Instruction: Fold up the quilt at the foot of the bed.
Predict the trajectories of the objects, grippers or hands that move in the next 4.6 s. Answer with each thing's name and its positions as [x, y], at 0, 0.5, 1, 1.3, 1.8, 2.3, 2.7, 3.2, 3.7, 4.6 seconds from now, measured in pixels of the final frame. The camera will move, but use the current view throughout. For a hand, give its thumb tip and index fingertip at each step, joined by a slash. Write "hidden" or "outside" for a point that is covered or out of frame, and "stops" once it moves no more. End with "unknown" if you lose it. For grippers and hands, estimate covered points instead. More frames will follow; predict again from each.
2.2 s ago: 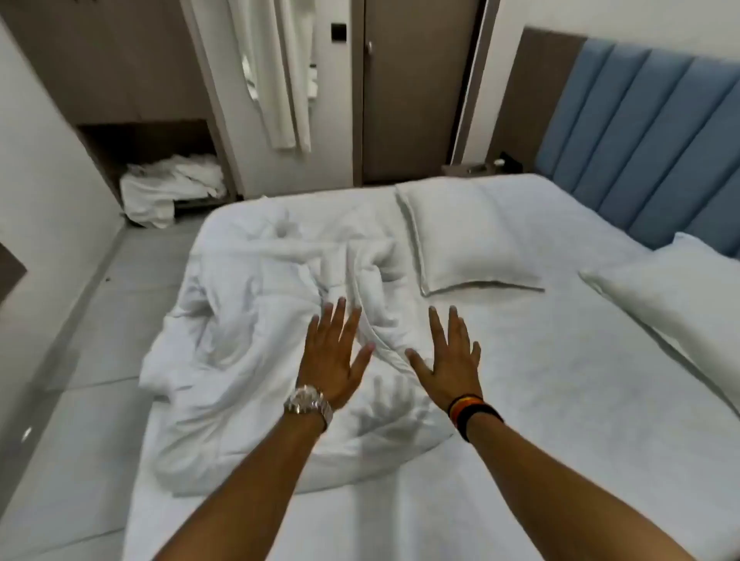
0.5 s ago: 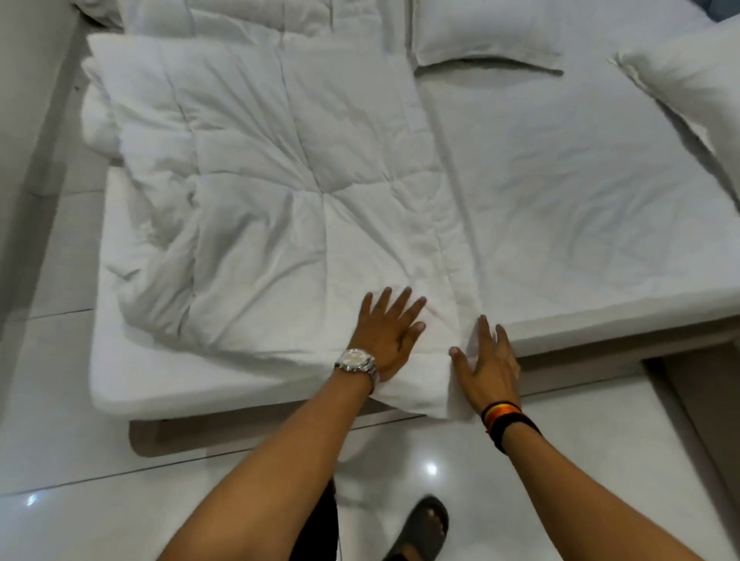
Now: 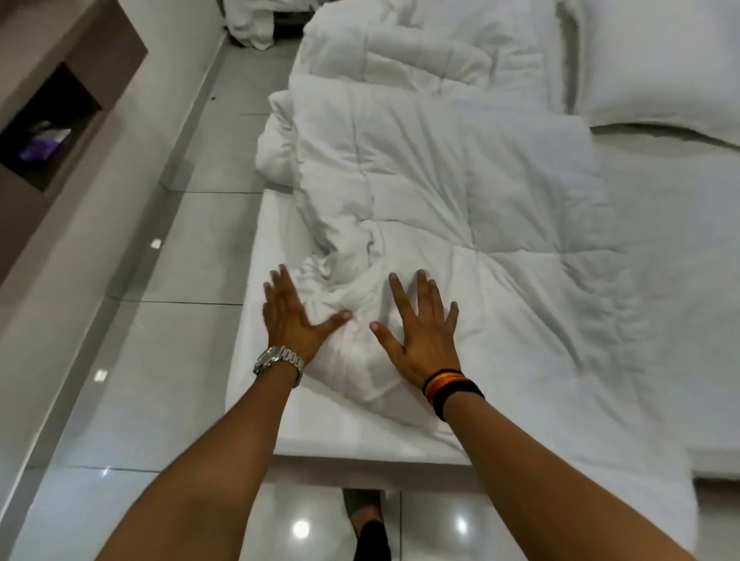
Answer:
white quilt: [451, 197] [421, 205] [420, 271] [406, 247] [407, 240] [381, 214] [368, 176] [373, 137] [377, 111] [376, 30]
left hand: [347, 312]/[279, 269] [309, 332]/[268, 298] [237, 473]/[183, 440] [274, 341]/[217, 328] [248, 343]/[201, 331] [264, 177]/[236, 183] [276, 180]/[260, 184] [305, 71]/[278, 66] [350, 61]/[343, 67] outside
right hand: [376, 321]/[397, 275] [350, 324]/[378, 276] [301, 468]/[323, 413] [293, 355]/[315, 315] [282, 366]/[306, 334] [299, 204]/[333, 180] [301, 200]/[336, 190] [322, 95]/[354, 81] [319, 107]/[353, 107] [379, 8]/[407, 15]

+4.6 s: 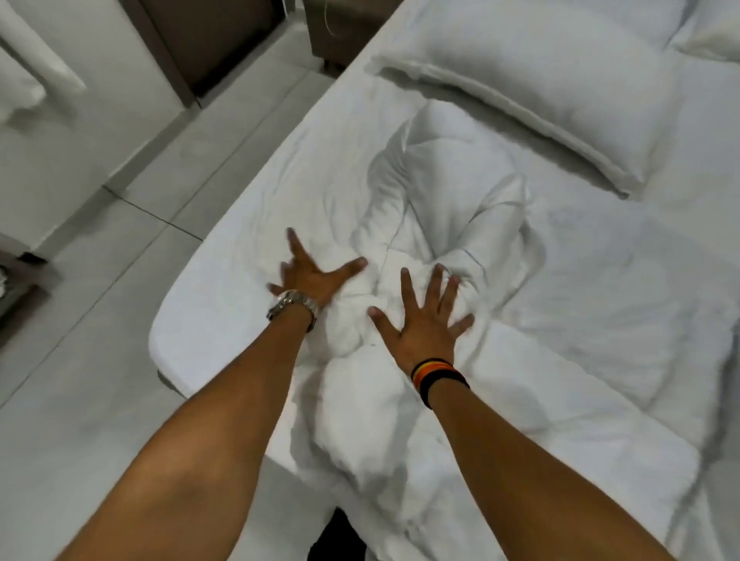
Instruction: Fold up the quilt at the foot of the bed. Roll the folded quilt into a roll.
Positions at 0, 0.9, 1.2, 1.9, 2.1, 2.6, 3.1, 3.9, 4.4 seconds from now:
white quilt: [520, 370] [401, 329] [343, 288] [316, 235] [340, 246] [381, 223] [328, 203] [263, 194] [283, 210]
left hand: [363, 257]/[284, 234] [190, 250]/[154, 229] [244, 155]/[243, 158] [212, 128]/[211, 104] [242, 108]/[238, 100] [311, 146]/[336, 129] [280, 121]/[307, 92] [157, 220]/[207, 223] [157, 171]/[211, 182]
right hand: [374, 308]/[407, 272] [267, 289]/[305, 267] [264, 217]/[308, 206] [211, 163]/[260, 163] [236, 187]/[284, 197] [276, 185]/[309, 208] [227, 160]/[256, 184] [127, 258]/[119, 271] [86, 258]/[89, 302]

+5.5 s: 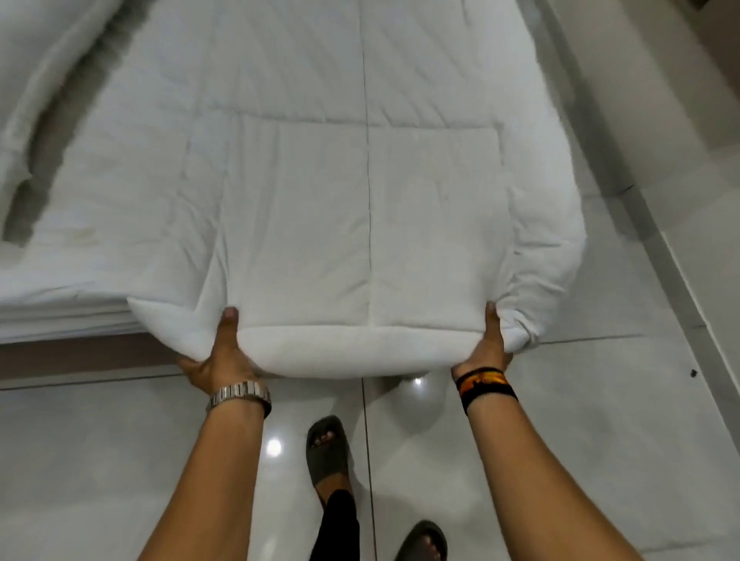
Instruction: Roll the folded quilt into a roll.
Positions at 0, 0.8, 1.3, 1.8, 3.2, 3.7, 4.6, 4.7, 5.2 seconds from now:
white quilt: [368, 150] [347, 103] outside outside outside outside [308, 45] [302, 88] outside
left hand: [234, 304]/[202, 323] [169, 403]/[184, 394] outside/[64, 43] [267, 95]/[207, 123] [121, 75]/[40, 124] [228, 41]/[181, 106] [126, 147]/[18, 185] [88, 177]/outside outside
right hand: [489, 300]/[498, 325] [522, 362]/[499, 366] outside/[621, 51] [501, 111]/[566, 124] [619, 34]/[684, 90] [495, 62]/[547, 110] [487, 172]/[573, 216] [483, 206]/[568, 254] outside

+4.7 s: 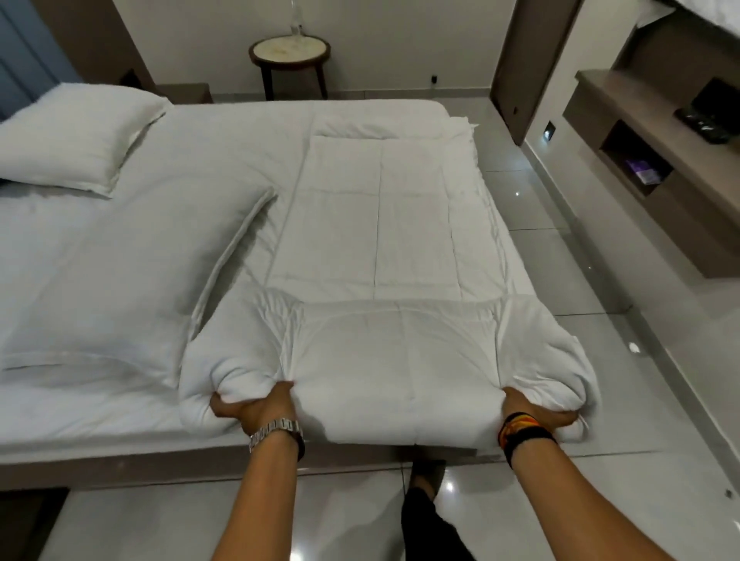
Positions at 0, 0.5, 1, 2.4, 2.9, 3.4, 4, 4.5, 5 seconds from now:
white quilt: [393, 318] [395, 222] [397, 220] [401, 218] [389, 219] [404, 292] [399, 302] [380, 277] [380, 274]
left hand: [293, 382]/[222, 396] [292, 243]/[258, 240] [328, 244]/[276, 281] [334, 268]/[286, 279] [326, 240]/[301, 291] [319, 308]/[292, 350] [343, 318]/[299, 335] [354, 300]/[316, 325] [379, 300]/[338, 335]
right hand: [501, 377]/[563, 410] [494, 247]/[539, 257] [457, 253]/[505, 288] [483, 260]/[524, 285] [451, 237]/[489, 270] [475, 305]/[529, 344] [376, 311]/[365, 281] [376, 260]/[362, 227] [391, 250]/[381, 228]

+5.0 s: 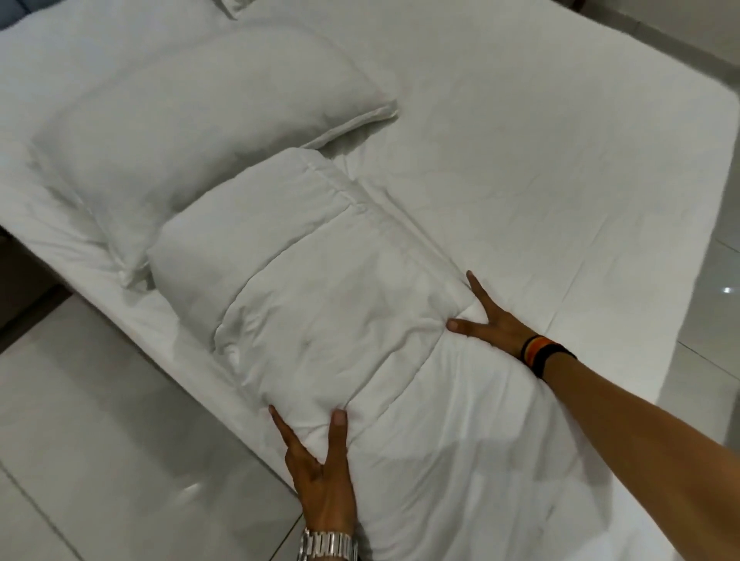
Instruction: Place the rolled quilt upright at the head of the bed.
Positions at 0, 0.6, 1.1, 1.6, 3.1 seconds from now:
white quilt: [382, 364] [168, 228] outside outside outside
white pillow: [202, 127] [202, 127] [202, 127] [202, 127] [247, 173]
left hand: [343, 407]/[269, 398] [68, 137]/[69, 92] outside outside [111, 16]/[130, 18]
right hand: [445, 321]/[468, 267] [419, 226]/[450, 185] outside outside [169, 79]/[225, 97]

